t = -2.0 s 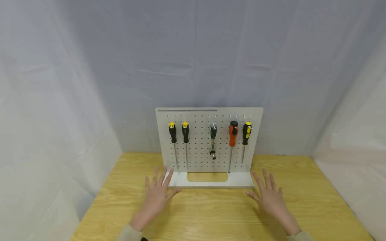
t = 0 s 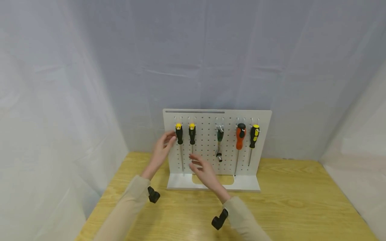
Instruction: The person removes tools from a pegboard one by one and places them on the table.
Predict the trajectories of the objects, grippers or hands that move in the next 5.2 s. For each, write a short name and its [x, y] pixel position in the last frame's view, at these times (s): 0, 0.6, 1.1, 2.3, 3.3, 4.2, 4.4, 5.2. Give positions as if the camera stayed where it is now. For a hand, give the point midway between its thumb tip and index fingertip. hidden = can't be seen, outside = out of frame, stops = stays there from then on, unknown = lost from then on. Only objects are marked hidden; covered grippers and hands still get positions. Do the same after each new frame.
black and yellow screwdriver: [180, 143] [181, 143] [181, 144] [180, 147] [181, 148] [183, 157] [183, 163] [182, 183]
left hand: [171, 134] [174, 135] [174, 135] [174, 136] [174, 136] [176, 145] [177, 150] [177, 170]
right hand: [185, 158] [179, 154] [178, 159] [177, 163] [178, 165] [177, 177] [178, 182] [176, 199]

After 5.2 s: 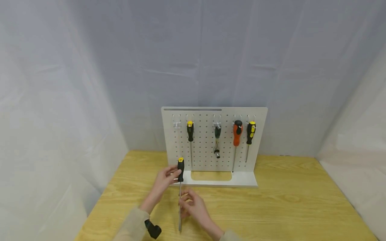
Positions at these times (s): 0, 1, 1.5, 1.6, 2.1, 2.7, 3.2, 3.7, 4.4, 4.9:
black and yellow screwdriver: [180, 179] [182, 200] [181, 204] stops
left hand: [176, 167] [178, 186] [177, 192] [177, 192] [176, 193] [175, 192] [175, 193] [175, 192] [172, 188] [168, 173]
right hand: [175, 195] [176, 209] [175, 214] [175, 215] [174, 214] [173, 214] [174, 214] [173, 215] [175, 213] [188, 192]

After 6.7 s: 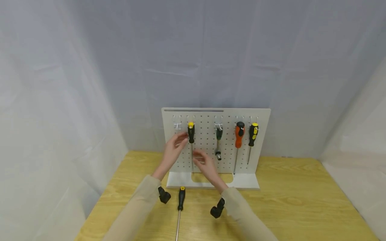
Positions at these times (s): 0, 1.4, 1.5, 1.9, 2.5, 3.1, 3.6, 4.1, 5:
black and yellow screwdriver: [191, 141] [192, 145] [192, 145] [192, 146] [191, 147] [194, 152] [195, 165] [199, 181] [199, 196]
left hand: [183, 135] [186, 134] [186, 135] [186, 136] [186, 136] [188, 140] [190, 153] [193, 167] [193, 183]
right hand: [188, 153] [188, 159] [189, 160] [188, 162] [188, 162] [188, 168] [191, 181] [193, 192] [193, 203]

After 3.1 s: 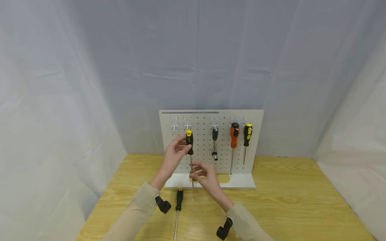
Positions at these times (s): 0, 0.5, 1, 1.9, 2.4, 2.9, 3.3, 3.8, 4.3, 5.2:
black and yellow screwdriver: [191, 153] [192, 166] [196, 181] [196, 196] [196, 204] [197, 207] stops
left hand: [185, 141] [187, 154] [190, 168] [191, 183] [191, 190] [192, 194] [192, 193] [192, 192] [189, 185] [189, 168]
right hand: [185, 168] [188, 181] [191, 192] [191, 203] [190, 212] [191, 216] [191, 216] [191, 216] [195, 210] [212, 181]

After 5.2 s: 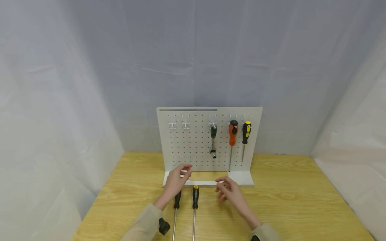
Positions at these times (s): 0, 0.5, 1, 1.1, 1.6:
left hand: [187, 166] [195, 158] [200, 146] [200, 144] [204, 135]
right hand: [211, 179] [215, 160] [212, 148] [211, 147] [209, 146]

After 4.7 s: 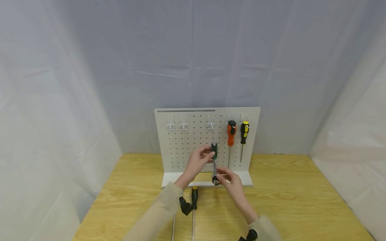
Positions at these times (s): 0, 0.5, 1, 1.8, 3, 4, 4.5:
green-handled ratchet wrench: [215, 163] [215, 176] [216, 190] [216, 202] [216, 206] stops
left hand: [209, 149] [208, 160] [209, 173] [209, 184] [209, 192] stops
right hand: [210, 170] [212, 183] [212, 196] [212, 208] stops

